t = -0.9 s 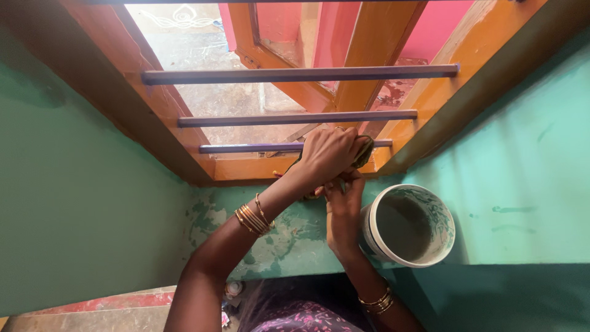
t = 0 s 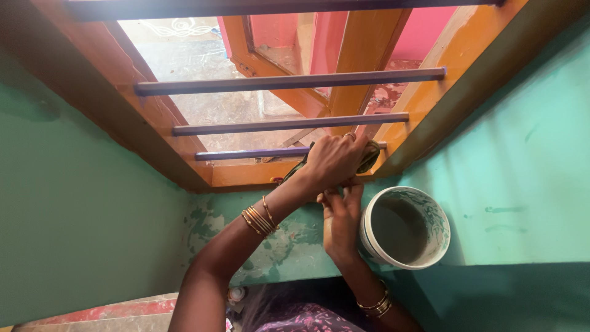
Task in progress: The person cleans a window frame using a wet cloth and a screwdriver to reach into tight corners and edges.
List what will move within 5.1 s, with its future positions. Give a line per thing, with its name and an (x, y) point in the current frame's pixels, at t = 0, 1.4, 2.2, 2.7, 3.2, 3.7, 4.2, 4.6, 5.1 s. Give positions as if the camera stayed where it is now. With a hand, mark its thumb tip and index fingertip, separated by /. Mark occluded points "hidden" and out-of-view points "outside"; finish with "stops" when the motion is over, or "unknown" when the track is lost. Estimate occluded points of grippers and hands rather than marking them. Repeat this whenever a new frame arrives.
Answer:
dark green wet cloth: (364, 158) (375, 159) (330, 155) (375, 158) (368, 161) (331, 165) (373, 204) (434, 248) hidden
left hand: (361, 152)/(359, 136) (384, 139)/(372, 142) (376, 156)/(380, 137) (382, 146)/(372, 148) (374, 148)/(359, 150) (335, 151)/(323, 144) (343, 190)/(333, 160) (403, 240)/(412, 218) (364, 242)/(367, 232)
right hand: (329, 189)/(341, 173) (330, 192)/(350, 167) (322, 198)/(342, 170) (322, 196)/(346, 168) (323, 196)/(340, 173) (304, 208)/(318, 189) (392, 241)/(421, 228) (434, 252)/(450, 233) (389, 247)/(392, 241)

